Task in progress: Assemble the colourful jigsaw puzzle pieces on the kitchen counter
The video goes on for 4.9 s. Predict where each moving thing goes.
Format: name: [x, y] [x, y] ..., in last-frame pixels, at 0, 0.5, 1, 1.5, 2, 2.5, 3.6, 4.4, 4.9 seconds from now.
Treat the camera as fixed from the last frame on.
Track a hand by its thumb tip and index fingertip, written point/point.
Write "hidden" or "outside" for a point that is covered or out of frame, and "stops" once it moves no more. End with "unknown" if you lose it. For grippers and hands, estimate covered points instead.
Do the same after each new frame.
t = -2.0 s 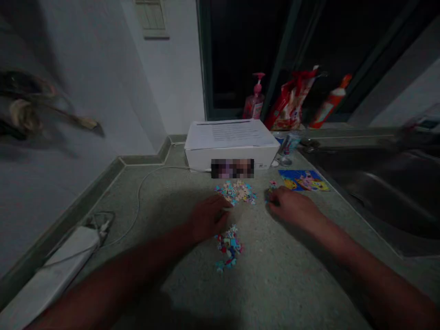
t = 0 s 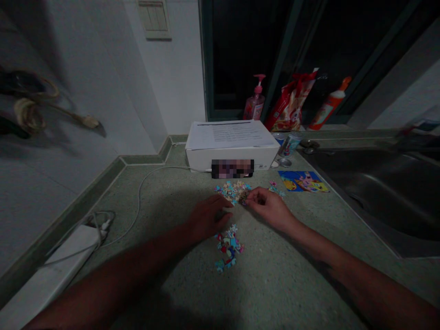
pink and blue puzzle piece: [245, 203] [234, 211] [233, 210] [235, 210] [269, 212] [272, 206] hidden hidden hidden
right hand: [247, 202]/[248, 203] [237, 211]/[238, 209] [237, 212]/[234, 209] [239, 214]/[236, 210] [274, 214]/[271, 212] [277, 210]/[273, 210] [258, 198]/[255, 196] [261, 199]/[263, 199] [262, 200]/[263, 199]

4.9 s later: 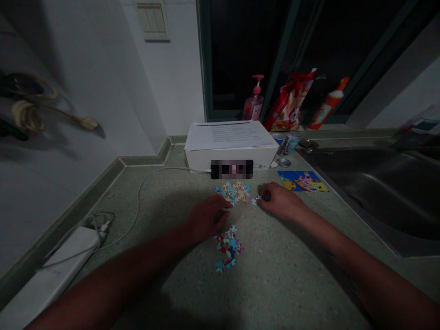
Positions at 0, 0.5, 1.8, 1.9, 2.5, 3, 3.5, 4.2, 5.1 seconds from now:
white and blue puzzle piece: [254, 201] [253, 200] [231, 212] [231, 212] [232, 209] [233, 210] [258, 210] [266, 207] hidden
right hand: [261, 200]/[263, 199] [260, 201]/[259, 199] [235, 212]/[235, 215] [234, 212]/[236, 214] [237, 214]/[233, 209] [238, 215]/[234, 210] [263, 212]/[264, 213] [270, 211]/[268, 213] [250, 202]/[248, 200]

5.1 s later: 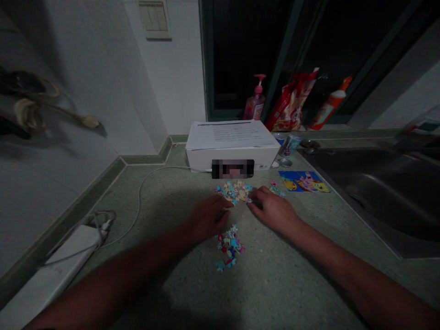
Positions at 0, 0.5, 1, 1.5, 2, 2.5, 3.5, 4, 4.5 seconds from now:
pale white puzzle piece: [249, 200] [250, 201] [248, 205] [249, 209] [240, 211] [235, 214] [238, 216] [233, 215] [234, 218]
left hand: [224, 211]/[237, 209] [225, 211]/[236, 210] [225, 212]/[237, 210] [226, 213]/[235, 210] [231, 218]/[236, 212] [230, 217]/[234, 215] [225, 210]/[232, 212] [232, 218]/[233, 219] [231, 217]/[232, 221]
right hand: [250, 202]/[249, 200] [254, 205]/[250, 202] [254, 208]/[250, 206] [254, 210]/[253, 210] [246, 213]/[245, 213] [239, 217]/[237, 214] [242, 219]/[238, 218] [242, 216]/[239, 218] [238, 220]/[236, 221]

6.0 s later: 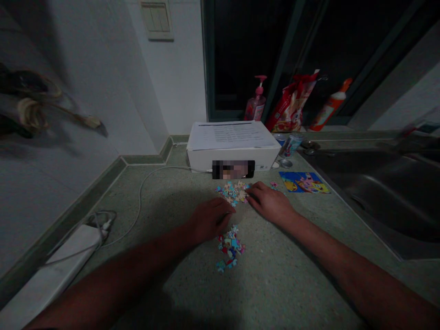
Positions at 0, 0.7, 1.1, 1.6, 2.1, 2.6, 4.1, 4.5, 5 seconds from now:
pink puzzle piece: [247, 194] [233, 211] [233, 211] [233, 210] [234, 209] [268, 194] hidden [271, 195] [271, 195]
turquoise puzzle piece: hidden hidden hidden hidden hidden [249, 196] [241, 211] [233, 214] [235, 214]
left hand: [228, 214]/[238, 218] [228, 213]/[236, 207] [228, 213]/[233, 209] [228, 212]/[232, 209] [228, 212]/[231, 208] [226, 211]/[231, 207] [227, 213]/[232, 209] [231, 218]/[235, 214] [229, 217]/[234, 214]
right hand: [249, 197]/[245, 196] [236, 210]/[235, 209] [235, 211]/[234, 209] [237, 214]/[234, 210] [238, 214]/[237, 211] [270, 198]/[269, 198] [246, 210]/[244, 210] [236, 215]/[236, 215] [237, 212]/[237, 212]

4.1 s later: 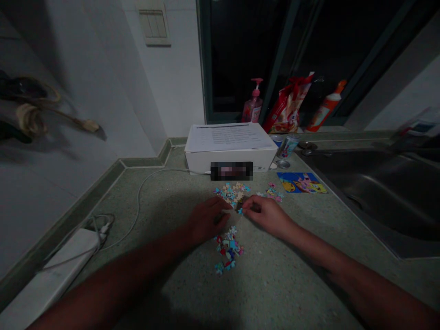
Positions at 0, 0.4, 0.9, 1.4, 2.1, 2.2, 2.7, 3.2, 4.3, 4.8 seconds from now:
turquoise puzzle piece: [240, 212] [232, 215] [233, 216] [233, 215] [233, 213] [233, 213] [236, 216] [236, 218] [238, 221] [232, 230]
right hand: [244, 211]/[243, 211] [235, 217]/[235, 216] [236, 213]/[235, 213] [237, 215]/[234, 212] [238, 217]/[233, 214] [238, 217]/[233, 213] [241, 215]/[237, 217] [241, 220]/[234, 217] [241, 223]/[233, 225] [236, 231]/[229, 235]

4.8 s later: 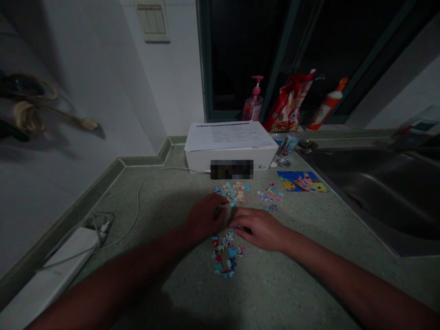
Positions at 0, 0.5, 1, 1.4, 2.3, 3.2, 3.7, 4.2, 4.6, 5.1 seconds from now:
green patterned puzzle piece: [241, 197] [241, 197] [242, 194] [237, 203] [231, 211] [233, 210] [263, 184] hidden hidden hidden
right hand: [236, 230]/[229, 234] [244, 198]/[240, 194] [244, 197]/[244, 199] [239, 206]/[238, 210] [235, 214]/[231, 209] [238, 214]/[232, 209] [268, 186]/[267, 186] [249, 189]/[249, 186] [251, 189]/[249, 187] [254, 187]/[253, 189]

